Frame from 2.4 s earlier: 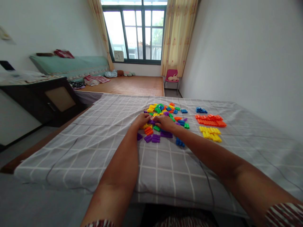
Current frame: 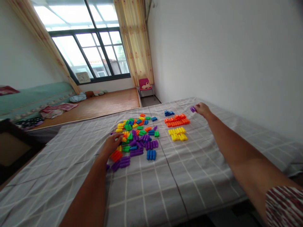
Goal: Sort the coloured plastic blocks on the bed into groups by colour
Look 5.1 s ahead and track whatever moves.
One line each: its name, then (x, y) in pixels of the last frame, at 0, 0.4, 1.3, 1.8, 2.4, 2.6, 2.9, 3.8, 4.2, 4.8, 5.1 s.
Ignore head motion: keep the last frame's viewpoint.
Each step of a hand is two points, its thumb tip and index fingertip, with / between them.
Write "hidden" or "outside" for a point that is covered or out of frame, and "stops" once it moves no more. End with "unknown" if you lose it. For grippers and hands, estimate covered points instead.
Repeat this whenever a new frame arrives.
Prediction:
purple block: (193, 109) (197, 117) stops
green block: hidden hidden hidden hidden hidden hidden (173, 116) (203, 127) (198, 129) stops
left hand: (123, 137)/(124, 136) (121, 136)/(122, 136) (116, 137)/(118, 135) (115, 139)/(118, 138) (117, 140)/(119, 139) (116, 140)/(118, 139) (116, 140)/(118, 138) (116, 140)/(118, 139) (117, 140)/(118, 139) (117, 139)/(119, 140) (114, 135)/(119, 139)
right hand: (189, 107)/(190, 109) (197, 115)/(199, 116) (196, 115)/(199, 113) (202, 112)/(200, 110) (141, 136)/(142, 131) (142, 133)/(140, 127) (172, 121)/(170, 116) (207, 130)/(199, 124) (202, 132)/(194, 125) (198, 127)/(191, 121) (160, 131)/(156, 129)

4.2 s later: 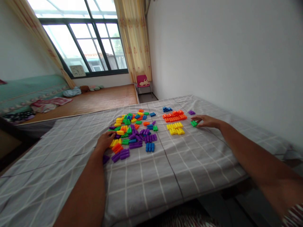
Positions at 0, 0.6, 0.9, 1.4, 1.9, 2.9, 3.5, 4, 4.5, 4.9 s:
green block: hidden hidden hidden hidden (133, 118) (201, 121) (200, 123) (203, 125) stops
right hand: (198, 127)/(191, 121) (194, 122)/(188, 117) (159, 125)/(154, 124) (128, 123)/(126, 121) (137, 122)/(133, 116) (204, 123)/(200, 121) (199, 127)/(194, 121) (196, 121)/(193, 116) (142, 128)/(139, 127) unknown

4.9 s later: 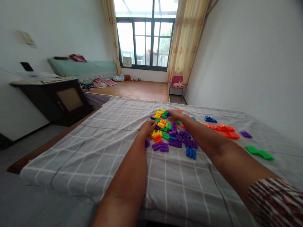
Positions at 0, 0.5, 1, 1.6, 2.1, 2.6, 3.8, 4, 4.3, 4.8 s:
blue block: hidden (180, 117) (247, 115) (263, 129) (221, 114) (218, 117) (214, 118) stops

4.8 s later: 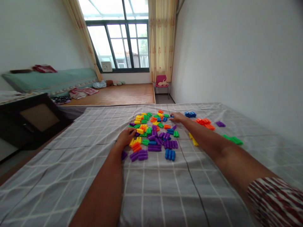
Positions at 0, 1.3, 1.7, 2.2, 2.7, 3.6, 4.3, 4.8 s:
blue block: (172, 116) (198, 115) stops
green block: hidden hidden hidden hidden hidden (150, 118) (241, 134) (248, 137)
left hand: (136, 131)/(137, 132) (136, 131)/(137, 131) (136, 132)/(137, 132) (132, 129)/(134, 128) (135, 131)/(134, 129) (130, 130)/(132, 129) (139, 122)/(139, 120) (127, 132)/(126, 130)
right hand: (170, 120)/(169, 117) (199, 109)/(197, 108) (166, 117)/(161, 116) (162, 122)/(156, 123) (156, 129)/(154, 129) (151, 122)/(153, 118) (239, 132)/(243, 136) (247, 136)/(244, 136)

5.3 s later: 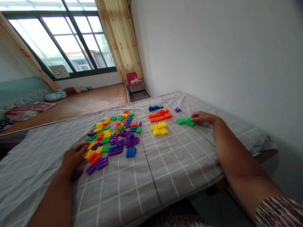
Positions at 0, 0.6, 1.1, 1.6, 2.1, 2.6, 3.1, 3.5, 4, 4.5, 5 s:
green block: hidden hidden hidden hidden hidden hidden hidden (129, 127) (189, 111) (188, 117) (189, 119)
right hand: (190, 121)/(191, 121) (191, 115)/(194, 118) (194, 111)/(194, 115) (151, 119)/(150, 118) (107, 133)/(104, 132) (92, 143)/(94, 135) (96, 138)/(97, 136) (126, 126)/(131, 125) (187, 108)/(191, 109) (187, 115)/(190, 115) (189, 114)/(193, 117)

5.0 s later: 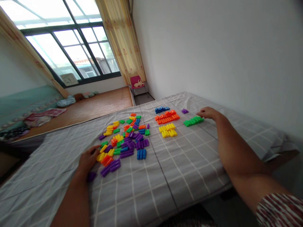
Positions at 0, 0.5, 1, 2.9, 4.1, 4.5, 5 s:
green block: hidden hidden hidden (189, 103) (192, 121) stops
right hand: (198, 115)/(202, 117) (156, 122)/(156, 121) (128, 125)/(127, 122) (187, 106)/(188, 101) (191, 110)/(188, 106) (145, 132)/(143, 127) (122, 127)/(124, 128)

